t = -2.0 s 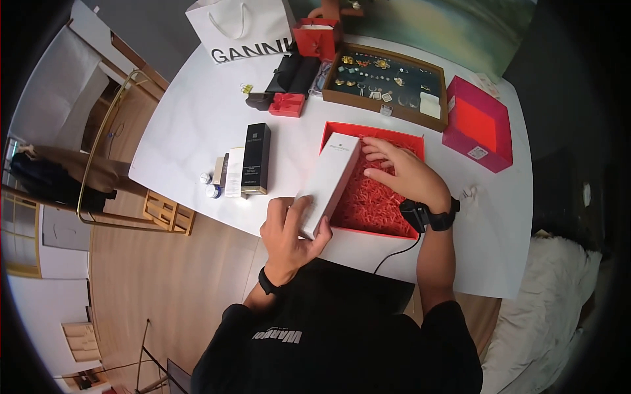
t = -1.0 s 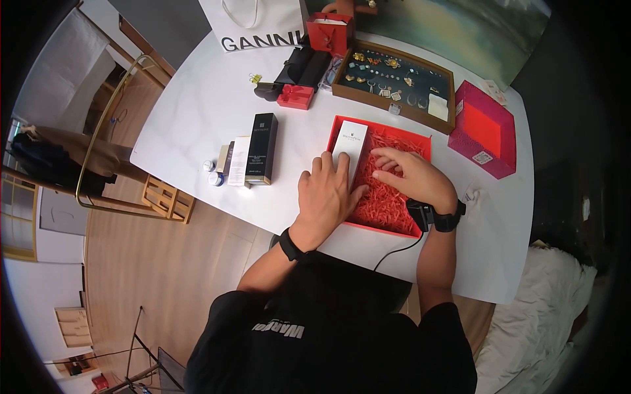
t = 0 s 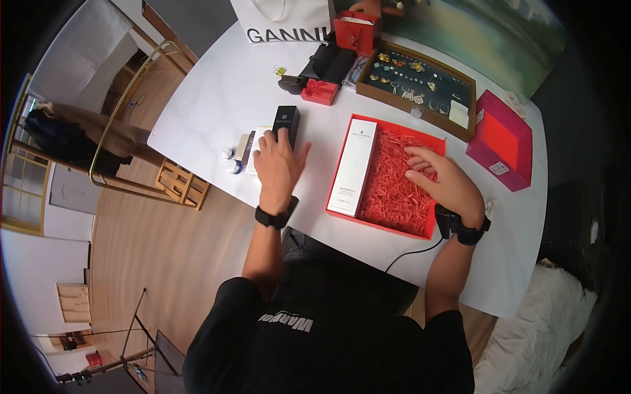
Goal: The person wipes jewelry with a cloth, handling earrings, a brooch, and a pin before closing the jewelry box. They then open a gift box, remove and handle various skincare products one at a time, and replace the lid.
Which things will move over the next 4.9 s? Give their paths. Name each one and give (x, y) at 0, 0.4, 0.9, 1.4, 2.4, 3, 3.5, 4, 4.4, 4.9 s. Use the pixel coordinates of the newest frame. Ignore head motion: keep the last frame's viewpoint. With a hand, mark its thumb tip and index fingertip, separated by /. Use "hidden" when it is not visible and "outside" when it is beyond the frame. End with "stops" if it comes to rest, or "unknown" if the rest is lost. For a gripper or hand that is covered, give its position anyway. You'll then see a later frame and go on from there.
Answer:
tall black skincare carton: (285, 128) (304, 136) (392, 158) (390, 168) (378, 185) stops
short white skincare carton: (255, 148) (255, 148) (255, 148) (255, 148) (394, 170) (398, 194) (401, 199) stops
slim dark brown carton: (248, 147) (248, 147) (248, 147) (248, 147) (248, 147) (252, 143) (265, 138) (404, 186) (439, 194) (421, 208)
small gold carton: (242, 147) (242, 147) (242, 147) (242, 147) (242, 147) (241, 138) (256, 135) (396, 170) (375, 175) hidden
left hand: (308, 146)/(287, 135) (309, 150)/(295, 128) (388, 197)/(380, 163) (389, 203)/(378, 175) (408, 203)/(403, 169) (256, 153)/(239, 142) (267, 146)/(255, 134) (397, 199)/(400, 171) (368, 184)/(369, 171) (397, 182)/(409, 159)
right hand: (409, 175)/(408, 152) (420, 174)/(420, 150) (423, 171)/(424, 150) (421, 170)/(422, 148) (421, 169)/(422, 137) (411, 175)/(421, 169) (423, 167)/(426, 154) (418, 171)/(415, 152) (447, 175)/(449, 167) (428, 193)/(428, 182)

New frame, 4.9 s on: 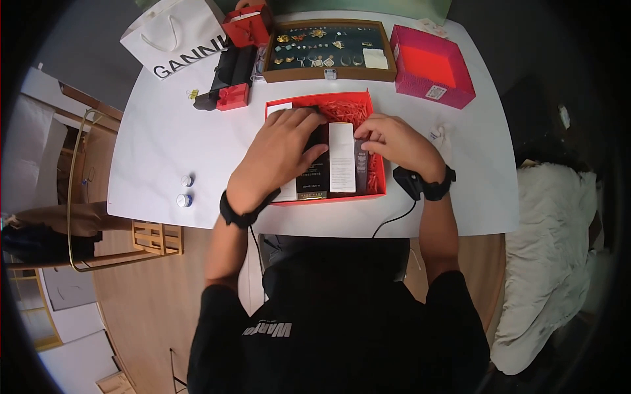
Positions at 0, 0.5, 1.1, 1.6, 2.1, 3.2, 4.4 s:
slim dark brown carton: (361, 163) (357, 178) stops
small gold carton: hidden hidden (270, 150) (363, 158) (365, 179) (371, 174) (371, 174)
small blue jar with silver lid: (184, 200) (184, 200) (184, 200) (184, 200) (180, 201) (332, 177) (371, 144)
tiny pale jar with silver lid: (186, 181) (186, 181) (186, 181) (186, 181) (186, 181) hidden (338, 115)
left hand: (322, 148)/(323, 120) (340, 152)/(349, 126) (273, 165)/(259, 146) (324, 192)/(310, 168) (189, 194)/(168, 189) (339, 191)/(324, 165) (330, 129)/(342, 109)
right hand: (364, 145)/(360, 134) (359, 171)/(354, 154) (376, 174)/(373, 162) (375, 157)/(378, 135) (370, 174)/(367, 157) (334, 216)/(345, 176) (377, 152)/(379, 147)

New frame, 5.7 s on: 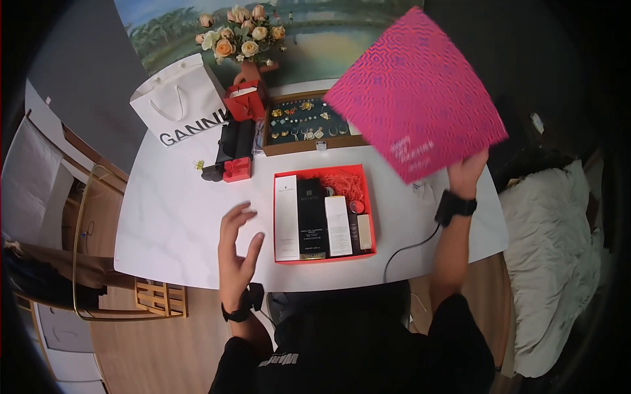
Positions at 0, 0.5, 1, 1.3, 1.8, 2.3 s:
pink patterned gift box lid: (416, 97) (322, 192) (320, 203) (319, 205) (321, 211) (322, 210)
left hand: (262, 237)/(252, 214) (218, 237)/(224, 208) (253, 189)/(269, 183) (263, 190)/(273, 185) (275, 201)/(275, 192) (276, 204)/(279, 201)
right hand: (463, 134)/(467, 117) (405, 221)/(407, 195) (365, 259)/(387, 214) (370, 259)/(386, 213) (369, 250)/(377, 207) (368, 245)/(374, 210)

